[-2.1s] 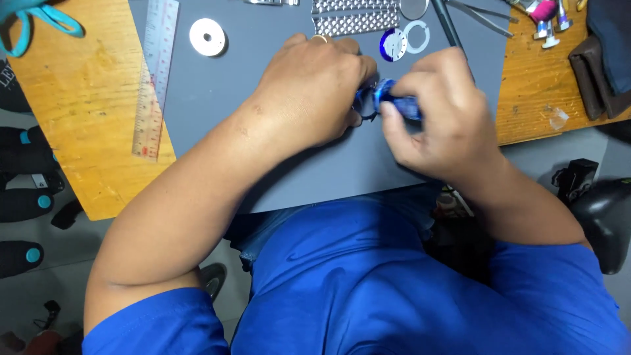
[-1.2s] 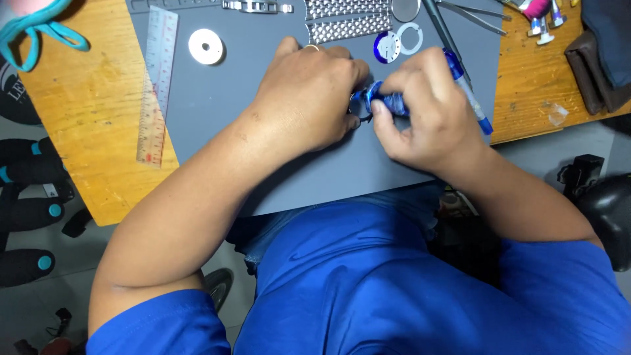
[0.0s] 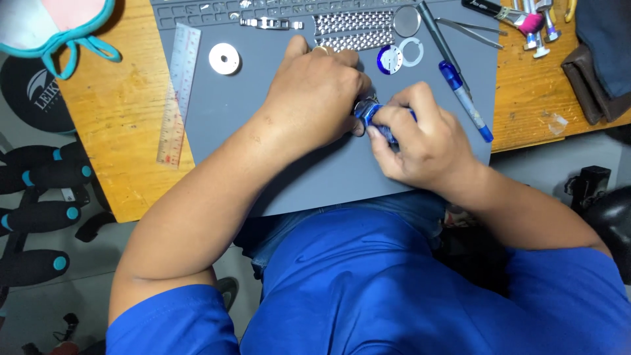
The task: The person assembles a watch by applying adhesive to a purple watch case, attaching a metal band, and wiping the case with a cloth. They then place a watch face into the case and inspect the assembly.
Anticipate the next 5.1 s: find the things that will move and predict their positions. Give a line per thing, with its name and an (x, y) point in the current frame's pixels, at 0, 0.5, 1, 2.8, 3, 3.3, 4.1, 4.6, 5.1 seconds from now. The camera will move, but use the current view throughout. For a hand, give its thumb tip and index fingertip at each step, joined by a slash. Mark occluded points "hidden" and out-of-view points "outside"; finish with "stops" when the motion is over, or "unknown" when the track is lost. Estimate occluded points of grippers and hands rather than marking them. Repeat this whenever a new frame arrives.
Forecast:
purple watch case: (364, 114) (360, 114) (362, 115) hidden hidden hidden (406, 7) (412, 11) outside
small blue bottle: (384, 122) (382, 122) (387, 103) hidden hidden hidden hidden hidden hidden
left hand: (355, 127)/(354, 104) (342, 134)/(350, 109) (334, 42)/(337, 22) (380, 66)/(380, 50) (383, 59)/(382, 49) (362, 52)/(363, 29) (387, 27)/outside (396, 30)/(389, 22) (398, 20)/(405, 13)
right hand: (374, 126)/(381, 114) (375, 125)/(381, 109) (377, 107)/(383, 88) unknown

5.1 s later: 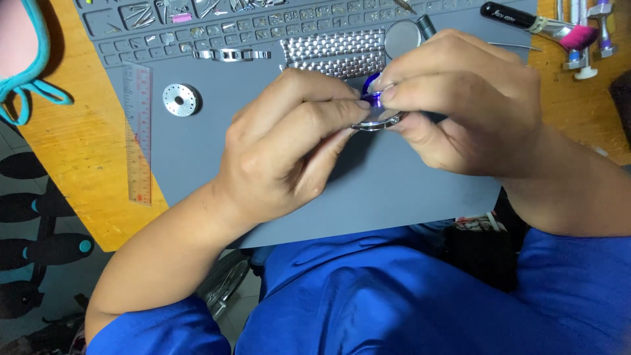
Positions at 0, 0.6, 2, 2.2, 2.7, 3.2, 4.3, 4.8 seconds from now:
purple watch case: (376, 114) (373, 100) (357, 173) (362, 160) (348, 133) (345, 125) (340, 137) (340, 137)
white and blue watch dial: (373, 86) (373, 86) (373, 86) (373, 86) (373, 86) (373, 86) (395, 95) (366, 109)
left hand: (352, 117)/(363, 107) (345, 122)/(364, 92) (337, 218)/(390, 168) (340, 189)/(396, 170) (350, 138)/(337, 163) (342, 138)/(333, 115) (333, 91)/(305, 100) (342, 100)/(372, 83)
right hand: (391, 108)/(390, 99) (373, 127)/(396, 97) (357, 191)/(367, 160) (343, 205)/(372, 141) (396, 129)/outside (419, 50)/(411, 17) (381, 97)/(395, 98) (382, 96)/(390, 111)

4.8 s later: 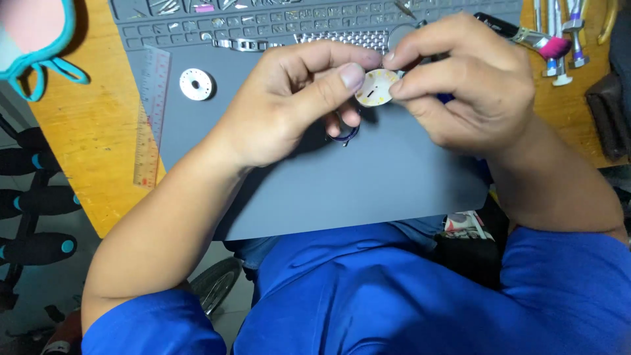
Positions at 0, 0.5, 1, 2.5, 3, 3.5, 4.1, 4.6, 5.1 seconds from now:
white and blue watch dial: (376, 88) (359, 61) (386, 72) (353, 48) (299, 62) (367, 70) (354, 60) (362, 62) (365, 75)
blue and silver marker pen: (475, 152) (475, 152) (475, 152) (553, 87) (523, 137) (523, 109) (443, 14) (485, 54) (481, 97)
blue marker cap: hidden hidden hidden (498, 114) (442, 156) (472, 135) (414, 81) (389, 49) (389, 49)
left hand: (358, 74)/(381, 67) (348, 71)/(344, 52) (340, 105)/(369, 36) (358, 69)/(329, 51) (318, 71)/(262, 78) (372, 93)/(344, 57) (365, 79)/(347, 35) (361, 76)/(362, 29) (367, 91)/(365, 42)
right hand: (390, 76)/(397, 89) (407, 67)/(421, 30) (416, 73)/(407, 59) (560, 84)/(531, 63) (481, 152)/(467, 122) (530, 109)/(483, 67) (436, 34)/(423, 22) (458, 85)/(454, 37) (434, 112)/(444, 57)

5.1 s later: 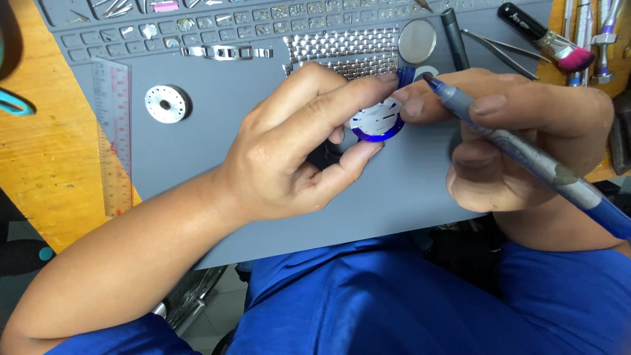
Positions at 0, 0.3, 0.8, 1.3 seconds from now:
blue and silver marker pen: (527, 156) (533, 157) (530, 165) (522, 168)
right hand: (457, 153)/(479, 100) (472, 147)/(482, 102) (462, 171)/(478, 119) (451, 159)/(462, 126)

